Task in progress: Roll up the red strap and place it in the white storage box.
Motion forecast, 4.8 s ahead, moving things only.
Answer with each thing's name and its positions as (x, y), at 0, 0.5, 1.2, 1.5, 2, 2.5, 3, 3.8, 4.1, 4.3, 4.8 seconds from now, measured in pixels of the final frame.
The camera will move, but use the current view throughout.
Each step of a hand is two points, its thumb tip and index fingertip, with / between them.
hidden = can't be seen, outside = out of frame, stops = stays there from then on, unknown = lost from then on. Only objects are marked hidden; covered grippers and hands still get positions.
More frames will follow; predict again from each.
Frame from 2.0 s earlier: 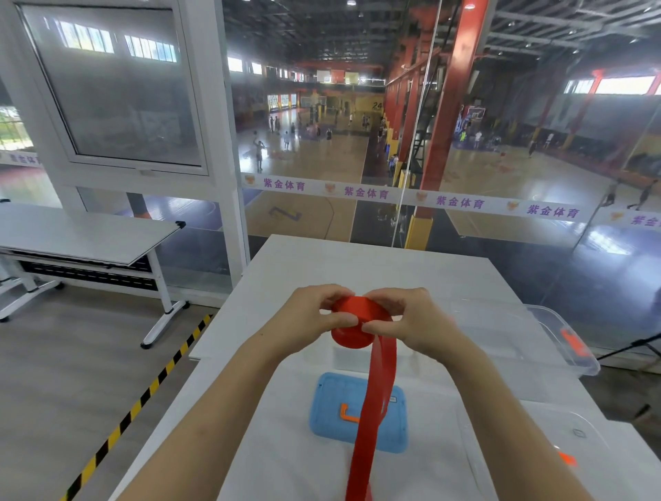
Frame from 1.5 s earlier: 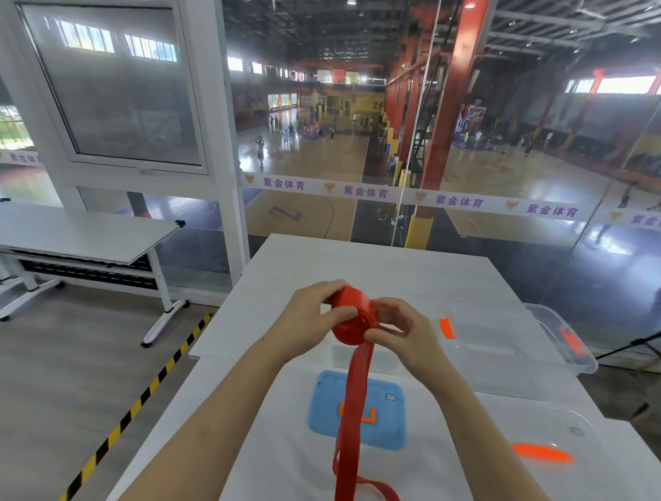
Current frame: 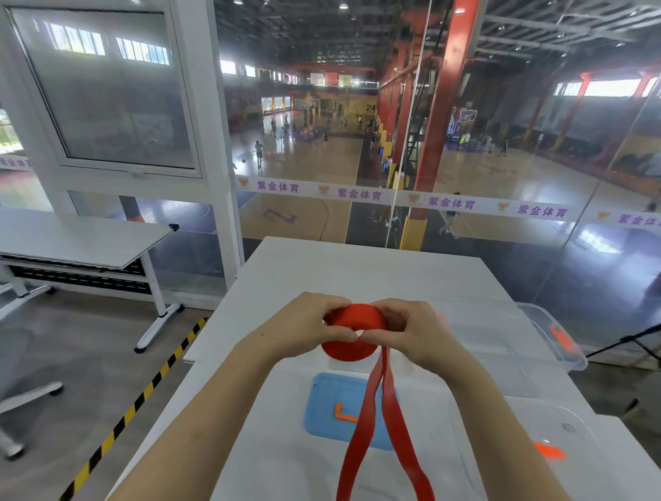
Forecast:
red strap: (356, 336) (360, 343) (360, 345) (357, 350) (362, 343) (354, 355) (357, 357) (358, 350) (356, 354) (361, 347) (363, 356)
left hand: (362, 332)/(360, 307) (350, 324)/(353, 308) (353, 324)/(355, 310) (361, 341)/(360, 314) (347, 322)/(350, 306) (355, 336)/(357, 324) (355, 346)/(357, 314) (349, 330)/(348, 303) (352, 330)/(355, 315) (338, 316)/(346, 303) (343, 319)/(349, 313)
right hand: (359, 332)/(360, 312) (372, 343)/(371, 323) (371, 349)/(371, 328) (363, 349)/(363, 329) (375, 347)/(376, 326) (357, 353)/(358, 330) (362, 354)/(362, 335) (367, 351)/(368, 332) (362, 351)/(363, 329) (367, 352)/(370, 331) (355, 348)/(359, 327)

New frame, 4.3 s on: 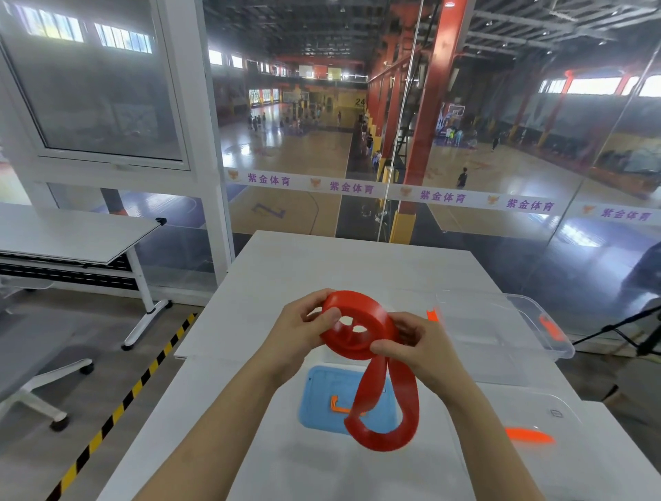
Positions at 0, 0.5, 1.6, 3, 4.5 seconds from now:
red strap: (364, 339) (364, 348) (362, 356) stops
left hand: (339, 307)/(347, 294) (344, 311)/(350, 304) (331, 303)/(347, 305) (328, 306)/(346, 310) (335, 300)/(344, 323)
right hand: (369, 343)/(372, 323) (357, 340)/(360, 319) (367, 347)/(369, 334) (364, 357)/(369, 338) (357, 353)/(359, 332)

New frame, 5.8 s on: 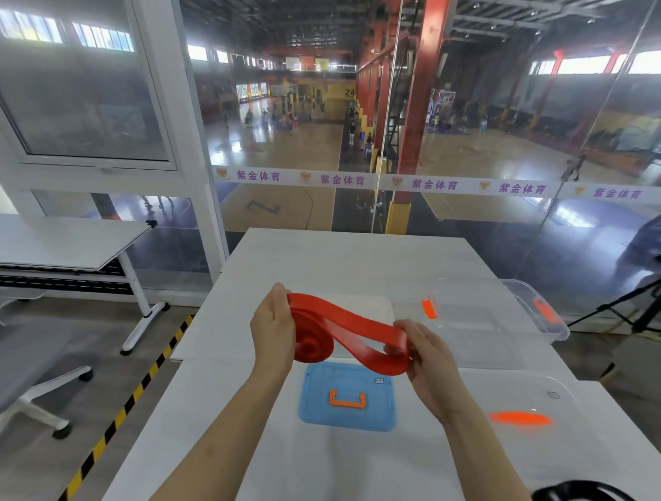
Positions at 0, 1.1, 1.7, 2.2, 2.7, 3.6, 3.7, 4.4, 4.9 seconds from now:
red strap: (330, 331) (332, 337) (325, 332) (342, 361) (334, 354) (339, 327) (344, 323) (345, 306) (338, 325)
left hand: (273, 286)/(294, 296) (296, 282)/(315, 294) (274, 282)/(304, 292) (338, 345)/(348, 332) (313, 338)/(323, 325) (322, 317)/(329, 320) (328, 312)/(334, 316) (319, 303)/(312, 295) (327, 311)/(315, 301)
right hand: (405, 323)/(392, 332) (347, 341)/(351, 323) (342, 347)/(349, 327) (349, 349)/(356, 334) (365, 349)/(366, 336) (347, 333)/(357, 314) (350, 328)/(359, 310) (351, 303)/(355, 304) (341, 321)/(349, 319)

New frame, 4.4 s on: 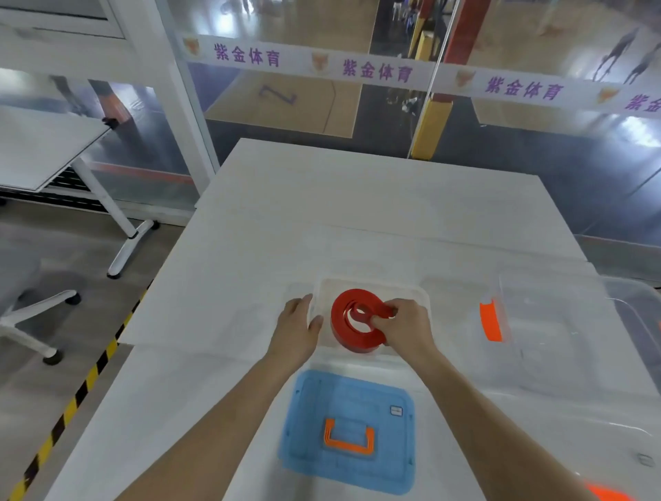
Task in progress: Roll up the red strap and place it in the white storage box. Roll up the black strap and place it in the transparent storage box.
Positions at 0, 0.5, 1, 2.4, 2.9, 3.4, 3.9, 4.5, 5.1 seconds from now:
red strap: (359, 320) (346, 325) (341, 327) (349, 317) stops
left hand: (318, 312)/(308, 292) (332, 309)/(315, 288) (334, 312)/(315, 287) outside/(424, 467) outside outside outside outside outside
right hand: (369, 319)/(375, 321) (351, 323)/(364, 317) (349, 324)/(356, 318) outside outside outside outside outside outside

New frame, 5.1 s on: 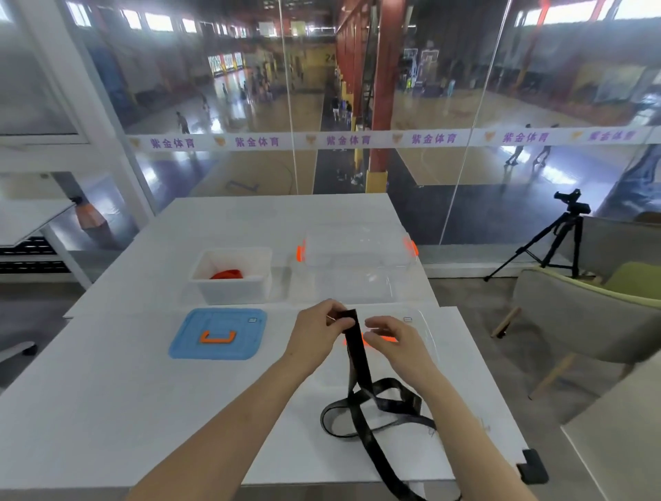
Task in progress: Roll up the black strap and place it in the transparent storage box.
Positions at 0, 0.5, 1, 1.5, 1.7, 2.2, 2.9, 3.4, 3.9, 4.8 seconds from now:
black strap: (364, 387) (387, 359) (401, 355) (402, 354) (392, 353) (385, 317) (384, 309) (381, 313) (377, 335) (383, 328)
left hand: (350, 321)/(349, 317) (344, 274)/(340, 270) (355, 290)/(363, 279) (378, 319)/(374, 310) (369, 298)/(373, 284) (357, 266)/(362, 252) (359, 297)/(364, 272) (373, 301)/(383, 292) (377, 325)/(381, 315) (372, 318)/(378, 293)
right hand: (366, 334)/(364, 323) (372, 314)/(371, 308) (382, 296)/(384, 296) (383, 299)/(387, 306) (376, 316)/(381, 293) (383, 306)/(389, 296) (399, 310)/(401, 298) (389, 316)/(394, 297) (384, 324)/(383, 311) (388, 328)/(382, 318)

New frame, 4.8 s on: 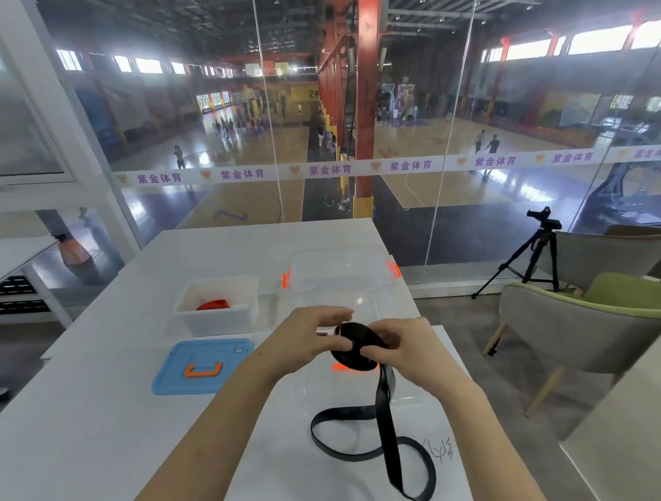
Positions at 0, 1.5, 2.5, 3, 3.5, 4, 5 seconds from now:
black strap: (359, 349) (365, 344) (364, 352) (363, 329) (364, 337) (364, 337) (358, 350)
left hand: (348, 340)/(354, 315) (349, 337)/(356, 315) (351, 348)/(360, 323) (347, 316)/(348, 305) (361, 332)/(365, 317) (349, 325)/(358, 312) (346, 337)/(355, 333)
right hand: (365, 349)/(359, 339) (378, 348)/(373, 331) (378, 351)/(375, 338) (381, 345)/(375, 319) (377, 339)/(370, 321) (383, 341)/(380, 320) (373, 354)/(368, 337)

